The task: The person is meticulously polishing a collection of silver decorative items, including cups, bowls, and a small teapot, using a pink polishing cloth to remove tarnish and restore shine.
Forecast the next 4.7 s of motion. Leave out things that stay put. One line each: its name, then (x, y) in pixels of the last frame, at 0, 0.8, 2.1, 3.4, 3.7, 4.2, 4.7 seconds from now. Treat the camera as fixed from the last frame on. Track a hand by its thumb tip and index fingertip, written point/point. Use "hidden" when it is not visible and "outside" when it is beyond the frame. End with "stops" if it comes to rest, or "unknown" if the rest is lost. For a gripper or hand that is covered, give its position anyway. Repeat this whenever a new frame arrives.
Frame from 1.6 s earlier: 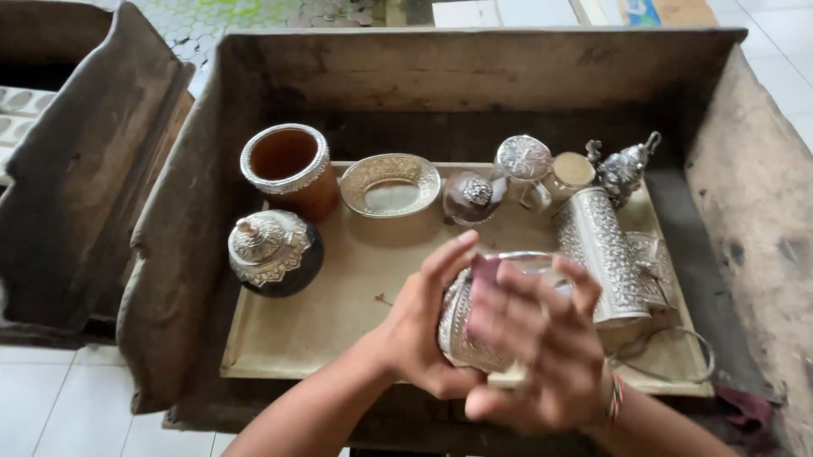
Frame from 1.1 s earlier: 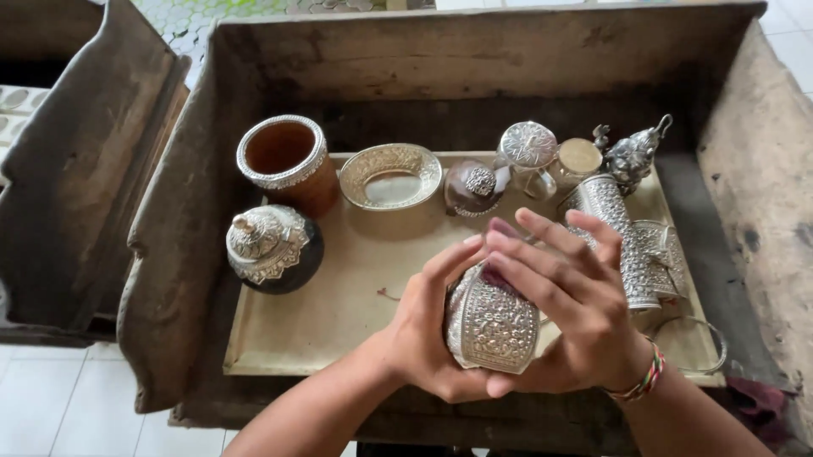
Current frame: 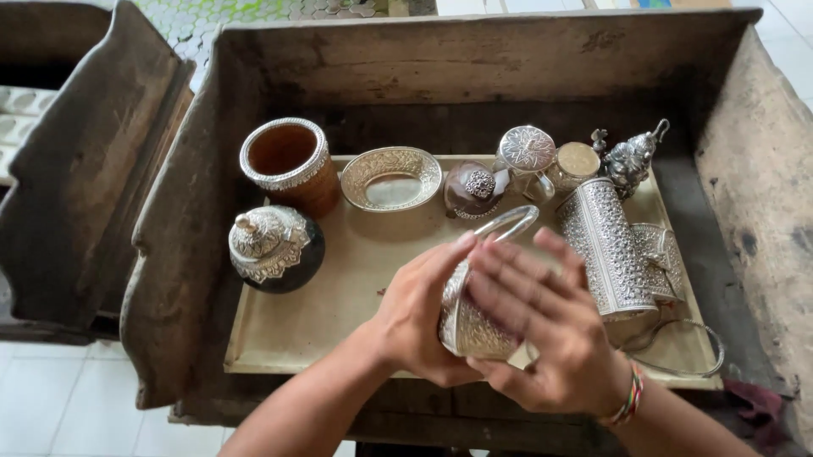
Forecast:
small embossed silver purse with hoop handle: (478, 308) (472, 292) (459, 267) (487, 273) (484, 270) (502, 272) (486, 258)
pink polishing cloth: (489, 298) (489, 268) (491, 278) (515, 258) (517, 248) (545, 236) (552, 253)
left hand: (496, 358)/(466, 244) (500, 347)/(454, 234) (468, 316)/(424, 218) (472, 272)/(510, 242) (519, 330)/(470, 272) (471, 245)/(479, 258) (460, 229)/(478, 228)
right hand: (477, 359)/(473, 281) (475, 349)/(475, 276) (484, 402)/(440, 335) (534, 257)/(530, 229) (532, 249)/(525, 235) (546, 225)/(540, 207) (565, 240)/(559, 231)

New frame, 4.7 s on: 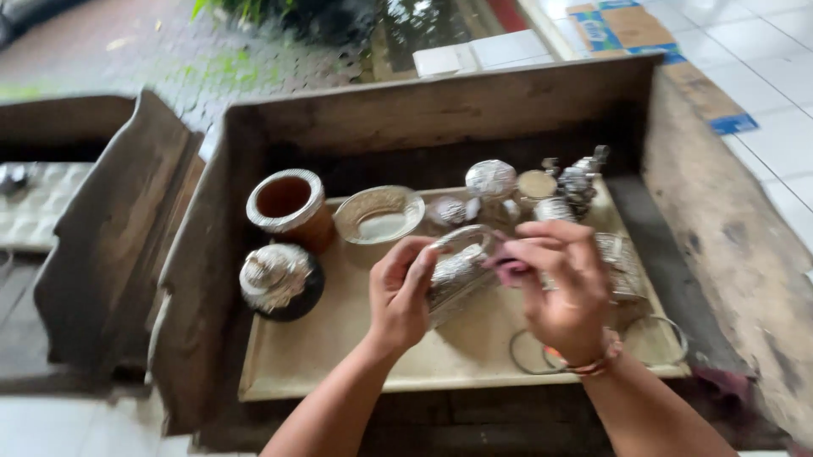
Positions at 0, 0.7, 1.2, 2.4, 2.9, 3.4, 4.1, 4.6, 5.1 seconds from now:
small embossed silver purse with hoop handle: (457, 273) (446, 272) (434, 258) (458, 256) (457, 262) (455, 271) (457, 268) (459, 268) (465, 266)
pink polishing cloth: (507, 263) (487, 218) (472, 252) (470, 238) (482, 227) (484, 231) (465, 226) (477, 239) (499, 252)
left hand: (432, 251)/(449, 249) (419, 252)/(435, 263) (413, 249)/(428, 263) (428, 261)/(438, 264) (421, 257)/(436, 266) (423, 264)/(442, 273) (425, 264)/(435, 271) (433, 265)/(438, 271) (427, 262)/(434, 273)
right hand: (517, 251)/(509, 244) (502, 223)/(504, 204) (467, 249)/(474, 249) (474, 236)/(479, 228) (468, 237)/(478, 228) (473, 230)/(484, 213) (489, 241)/(482, 220) (502, 230)/(508, 231) (522, 237)/(524, 217)

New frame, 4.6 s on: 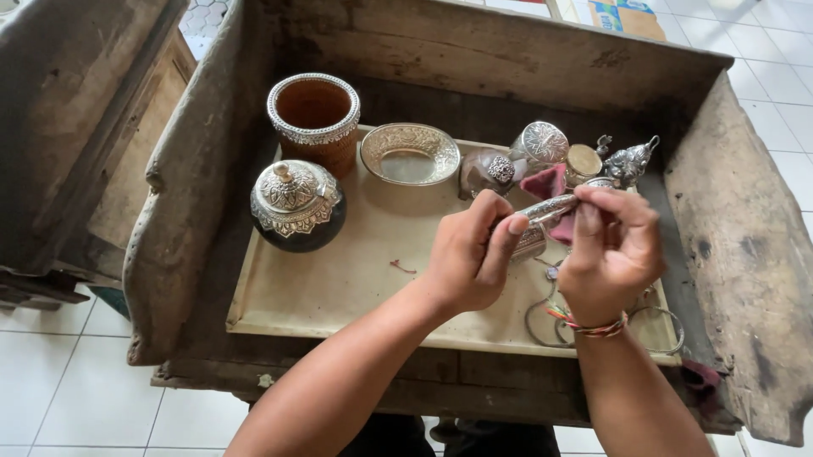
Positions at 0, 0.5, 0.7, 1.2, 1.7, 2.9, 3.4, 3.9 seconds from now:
small embossed silver purse with hoop handle: (533, 228) (528, 228) (529, 226) (536, 222) (532, 218) (515, 232) (512, 224) (510, 225)
pink polishing cloth: (554, 201) (553, 220) (547, 223) (541, 217) (508, 201) hidden hidden hidden
left hand: (519, 220)/(510, 227) (512, 215)/(506, 228) (513, 215)/(507, 232) (516, 215)/(509, 234) (517, 218)/(507, 233) (502, 212)/(486, 246) (493, 204)/(485, 239) (497, 210)/(477, 243)
right hand: (589, 197)/(596, 199) (582, 210)/(594, 188) (551, 215)/(558, 194) (561, 207)/(575, 187) (523, 217)/(526, 223) (500, 231)/(533, 253) (490, 239)/(515, 243) (487, 240)/(515, 246)

